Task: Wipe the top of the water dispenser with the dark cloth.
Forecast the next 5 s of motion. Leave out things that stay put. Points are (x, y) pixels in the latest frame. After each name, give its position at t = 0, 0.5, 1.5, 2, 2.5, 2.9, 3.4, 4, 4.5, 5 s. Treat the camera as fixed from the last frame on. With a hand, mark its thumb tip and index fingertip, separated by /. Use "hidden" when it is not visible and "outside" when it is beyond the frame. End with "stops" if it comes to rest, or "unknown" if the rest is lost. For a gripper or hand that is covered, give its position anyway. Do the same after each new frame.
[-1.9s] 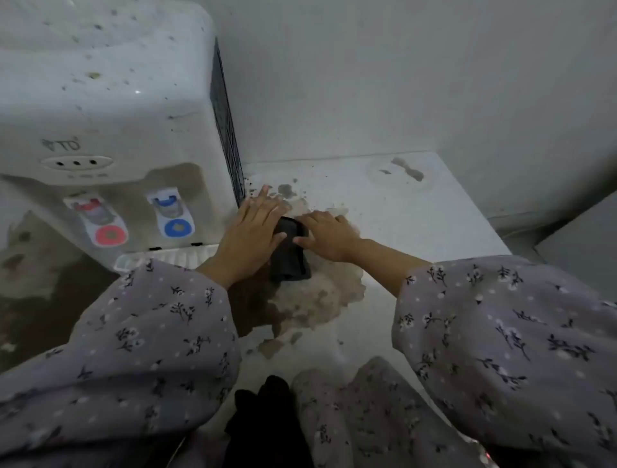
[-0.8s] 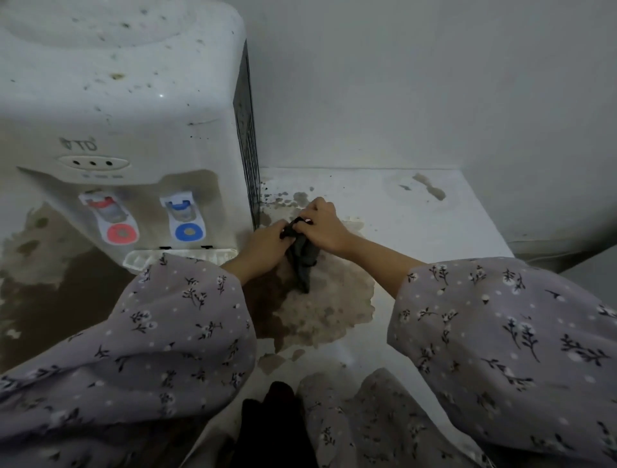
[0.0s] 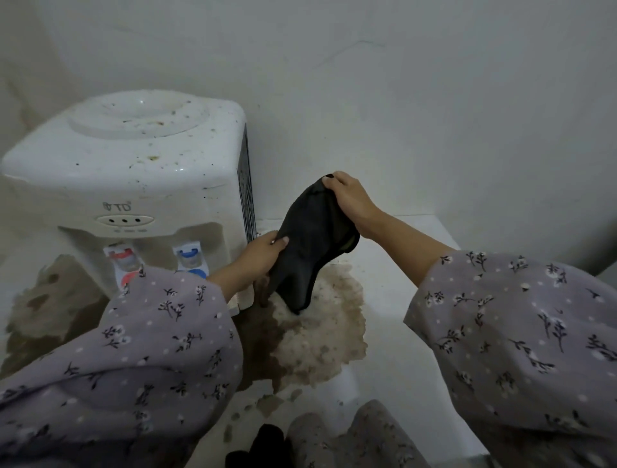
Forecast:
dark gray cloth: (310, 239) (292, 232) (250, 185) (164, 157) (167, 166) (120, 174) (94, 178) (131, 178) (67, 180) (63, 181)
left hand: (286, 234)/(291, 237) (275, 192)/(285, 193) (234, 104)/(260, 102) (108, 80)/(126, 70) (55, 131)/(66, 124) (41, 129)/(33, 109) (0, 120)/(20, 117) outside/(7, 109) outside (24, 188)/outside
right hand: (325, 181)/(328, 191) (308, 228)/(305, 236) (252, 141)/(247, 145) (165, 95)/(174, 86) (118, 148)/(172, 134) (59, 160)/(100, 140) (37, 175)/(60, 142) (85, 172)/(100, 138) (14, 192)/(3, 149) (31, 184)/outside

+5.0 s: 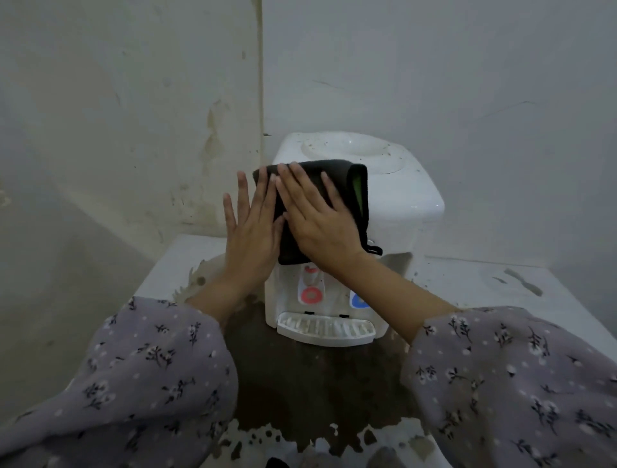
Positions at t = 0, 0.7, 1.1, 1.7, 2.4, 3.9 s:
dark gray cloth: (314, 208) (387, 238) (432, 218) (397, 214) (397, 177) (377, 181)
left hand: (280, 211)/(264, 172) (360, 250)/(357, 209) (420, 216)/(414, 174) (376, 198)/(375, 167) (320, 143)/(326, 140) (332, 156)/(336, 146)
right hand: (291, 208)/(282, 172) (366, 251)/(372, 220) (426, 213)/(432, 176) (378, 199)/(387, 176) (413, 135)/(398, 145) (342, 176)/(354, 155)

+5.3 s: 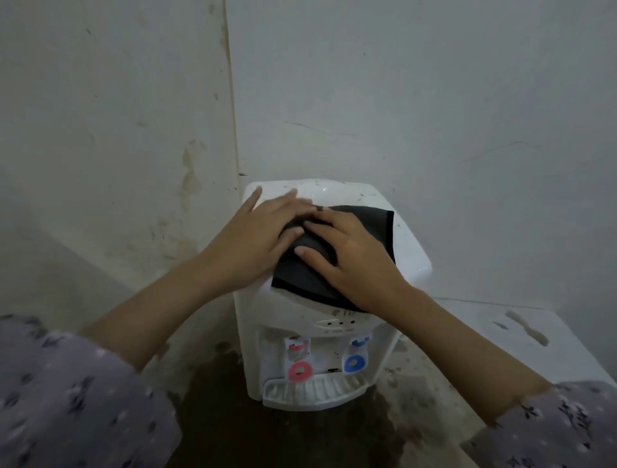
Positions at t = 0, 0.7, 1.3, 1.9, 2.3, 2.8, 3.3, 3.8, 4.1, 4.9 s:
dark gray cloth: (333, 253) (388, 244) (370, 214) (362, 198) (341, 193) (302, 194) (267, 202) (265, 212) (265, 217) (266, 228)
left hand: (304, 221)/(318, 202) (389, 233)/(383, 201) (368, 198)/(371, 183) (352, 179)/(353, 174) (328, 173)/(330, 177) (283, 174)/(292, 179) (248, 197)/(257, 183) (243, 213)/(251, 190) (243, 218)/(250, 193) (243, 232)/(247, 205)
right hand: (296, 243)/(304, 218) (391, 239)/(382, 214) (379, 203)/(374, 188) (361, 184)/(356, 181) (330, 174)/(323, 192) (284, 173)/(294, 193) (250, 189)/(259, 192) (247, 204)/(249, 188) (247, 211)/(250, 190) (246, 227)/(250, 204)

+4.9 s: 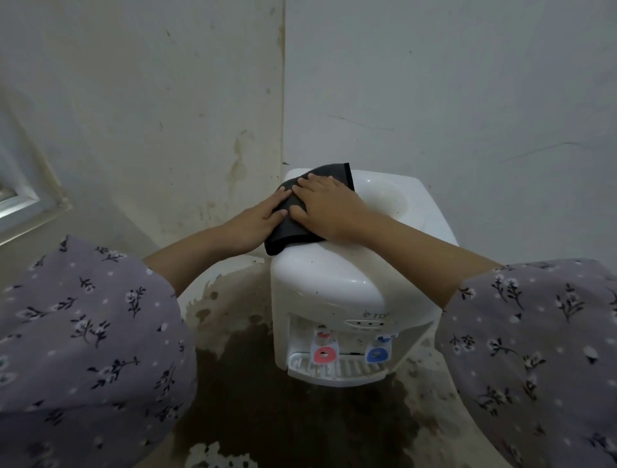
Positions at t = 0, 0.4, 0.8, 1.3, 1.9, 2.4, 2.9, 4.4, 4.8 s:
dark gray cloth: (307, 207) (310, 210) (318, 231) (346, 241) (382, 193) (356, 220) (313, 220) (303, 190) (299, 224)
left hand: (287, 208)/(292, 186) (287, 218)/(288, 192) (298, 243)/(300, 205) (333, 259)/(332, 234) (366, 168)/(380, 154) (336, 190)/(340, 186) (273, 206)/(288, 199) (268, 206)/(283, 190) (272, 215)/(289, 201)
right hand: (290, 204)/(294, 185) (290, 204)/(297, 194) (302, 230)/(302, 204) (347, 249)/(349, 227) (387, 159)/(382, 159) (356, 224)/(355, 202) (295, 219)/(311, 211) (286, 165)/(288, 167) (279, 198)/(278, 192)

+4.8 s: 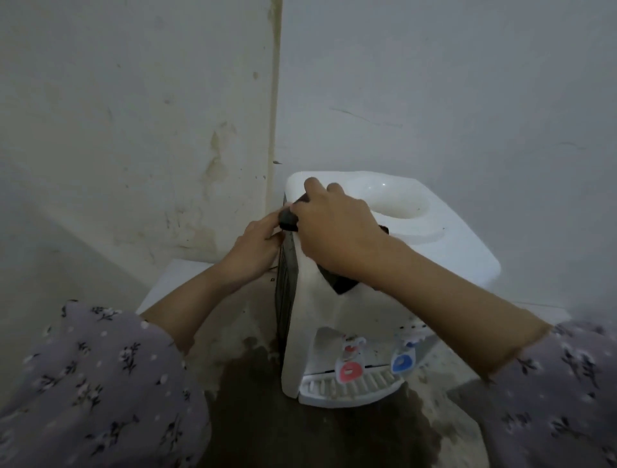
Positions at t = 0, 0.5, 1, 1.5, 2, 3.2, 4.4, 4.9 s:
dark gray cloth: (326, 243) (381, 271) (361, 259) (408, 256) (403, 255) (431, 264) (452, 288) (484, 281)
left hand: (281, 229)/(298, 211) (306, 237)/(310, 219) (325, 242)/(314, 219) (315, 244)/(308, 217) (357, 235)/(369, 196) (392, 217)/(402, 222) (378, 221)/(402, 217) (375, 217)/(401, 219)
right hand: (302, 214)/(295, 204) (398, 294)/(374, 260) (348, 264)/(349, 237) (419, 279)/(412, 258) (406, 271)/(404, 253) (426, 277)/(414, 266) (448, 252)/(439, 254) (478, 246)/(462, 238)

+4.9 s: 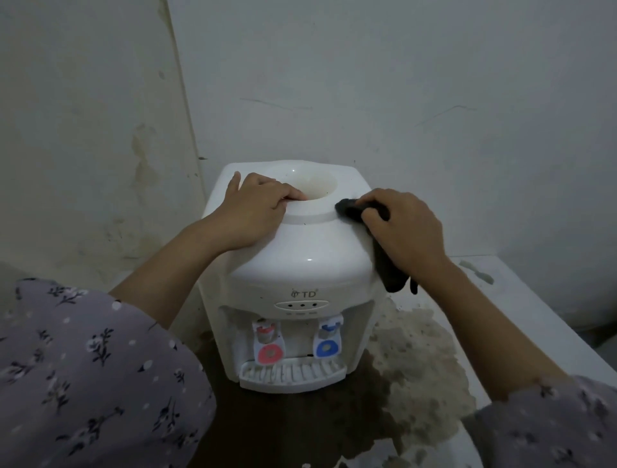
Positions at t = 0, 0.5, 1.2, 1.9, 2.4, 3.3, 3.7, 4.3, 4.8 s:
dark gray cloth: (376, 234) (341, 233) (372, 208) (361, 184) (368, 199) (339, 170) (298, 159) (248, 160) (243, 164)
left hand: (277, 192)/(304, 191) (303, 189)/(313, 193) (313, 193)/(319, 191) (321, 186)/(321, 199) (301, 168)/(307, 161) (273, 161)/(282, 154) (248, 156)/(256, 150) (213, 158)/(225, 152) (221, 163)/(225, 157)
right hand: (366, 204)/(355, 199) (343, 229)/(331, 228) (371, 193)/(359, 191) (355, 164)/(342, 162) (366, 179)/(355, 176) (320, 158)/(303, 159) (283, 156)/(266, 160) (238, 164)/(219, 161) (243, 163)/(232, 161)

